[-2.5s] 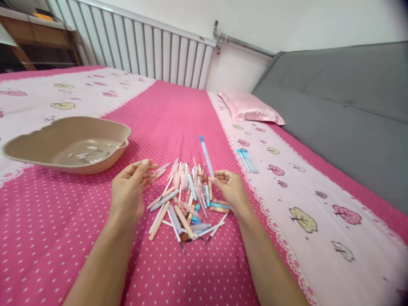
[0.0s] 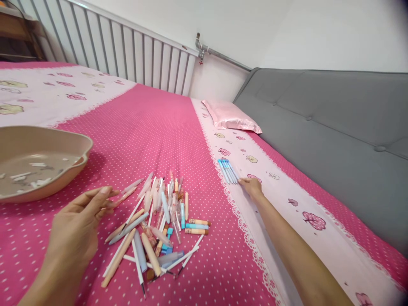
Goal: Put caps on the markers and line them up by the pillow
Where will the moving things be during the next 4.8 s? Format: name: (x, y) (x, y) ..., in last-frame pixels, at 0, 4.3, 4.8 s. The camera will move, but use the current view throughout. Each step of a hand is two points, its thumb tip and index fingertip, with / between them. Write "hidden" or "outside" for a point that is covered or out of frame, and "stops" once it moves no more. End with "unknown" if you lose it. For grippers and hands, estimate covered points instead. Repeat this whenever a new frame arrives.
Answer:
light blue marker with blue cap: (232, 171) (226, 294) (226, 294)

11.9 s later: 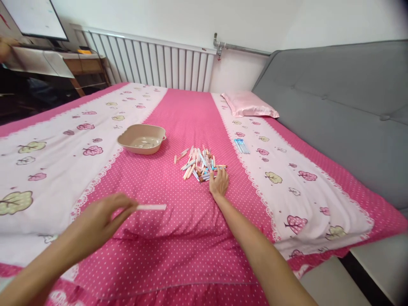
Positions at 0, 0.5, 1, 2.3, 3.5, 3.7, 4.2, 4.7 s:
pale pink marker barrel: (150, 207) (189, 154) (185, 151) hidden hidden hidden hidden hidden
thin white ink refill: hidden (217, 174) (217, 174) (217, 174) (217, 174) (216, 171) (213, 154) (212, 150)
left hand: (149, 197)/(149, 198) (190, 156)/(190, 156) (184, 147)/(183, 152) (192, 158)/(189, 158) (189, 154)/(189, 154) (188, 155)/(189, 154) (194, 155)/(195, 155) (195, 157)/(198, 155)

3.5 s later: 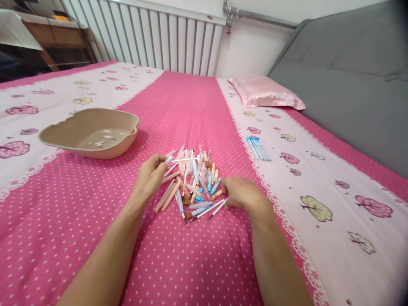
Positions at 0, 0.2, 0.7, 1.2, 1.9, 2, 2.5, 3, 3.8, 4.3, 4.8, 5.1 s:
pale blue marker barrel: (168, 161) (169, 162) (176, 166) (179, 169) (183, 172) (183, 172) (184, 172) (185, 173) (189, 176) (190, 174) (163, 151) (152, 157)
thin white ink refill: (219, 207) (217, 203) (213, 174) (210, 166) (203, 170) (203, 170) (202, 169) (201, 170) (197, 174) (196, 171) (164, 144) (152, 143)
left hand: (167, 167)/(169, 165) (167, 167)/(170, 166) (177, 169)/(180, 168) (178, 174)/(184, 170) (181, 178)/(188, 173) (181, 178)/(188, 173) (182, 177)/(189, 174) (184, 177)/(190, 175) (189, 179)/(194, 176) (189, 176)/(193, 173) (166, 156)/(167, 153) (157, 154)/(157, 154)
right hand: (231, 206)/(225, 197) (230, 201)/(225, 197) (228, 175)/(220, 174) (225, 167)/(217, 165) (219, 169)/(212, 166) (219, 168)/(211, 166) (219, 167)/(211, 164) (218, 168)/(209, 165) (203, 178)/(198, 156) (198, 180)/(197, 151) (204, 175)/(194, 163) (181, 202)/(166, 205)

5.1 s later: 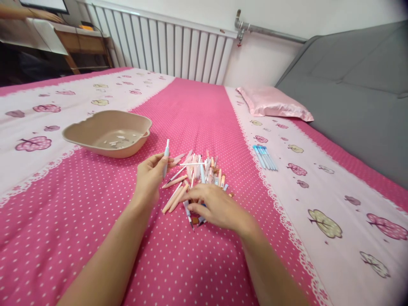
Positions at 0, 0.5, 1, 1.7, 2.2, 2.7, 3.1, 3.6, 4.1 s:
pale blue marker barrel: (166, 158) (153, 159) (156, 161) (160, 161) (162, 160) (163, 156) (166, 155) (168, 154) (192, 167)
thin white ink refill: (168, 145) (153, 145) (158, 149) (163, 150) (165, 150) (165, 147) (168, 147) (170, 146) (198, 159)
blue marker cap: (222, 192) (222, 192) (222, 192) (222, 192) (220, 193) (224, 173) (231, 167) (238, 178) (234, 157)
left hand: (170, 156)/(170, 156) (158, 157)/(157, 156) (161, 159)/(160, 162) (164, 162)/(163, 162) (168, 162)/(165, 163) (166, 158)/(165, 158) (170, 157)/(169, 157) (172, 157)/(171, 157) (197, 172)/(195, 168)
right hand: (191, 204)/(177, 206) (193, 209)/(189, 215) (237, 178)/(233, 178) (223, 188)/(217, 175) (220, 189)/(220, 171) (226, 170)/(225, 161) (234, 166)/(237, 166) (239, 183)/(239, 180) (230, 158)/(231, 158)

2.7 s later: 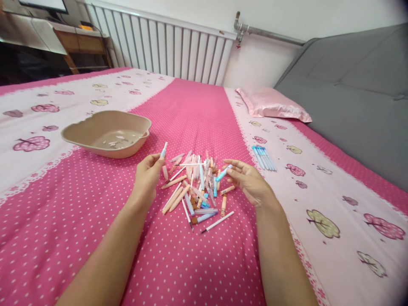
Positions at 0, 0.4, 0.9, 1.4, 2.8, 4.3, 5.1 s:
pale blue marker barrel: (163, 156) (166, 155) (168, 155) (192, 167) (200, 174) (203, 177) (202, 178)
thin white ink refill: (165, 147) (168, 147) (170, 146) (198, 160) hidden hidden hidden
blue marker cap: (223, 173) (230, 168) (237, 178) (233, 157) (218, 161) (215, 163) (215, 163)
left hand: (166, 159)/(165, 158) (170, 158)/(169, 158) (172, 158)/(171, 158) (197, 173)/(195, 168) (203, 181)/(203, 179) (203, 183)/(207, 185) (204, 183)/(207, 186)
right hand: (225, 171)/(225, 162) (233, 166)/(236, 167) (239, 183)/(238, 180) (230, 159)/(230, 159) (213, 164)/(213, 162) (208, 171)/(207, 161) (207, 171)/(206, 161)

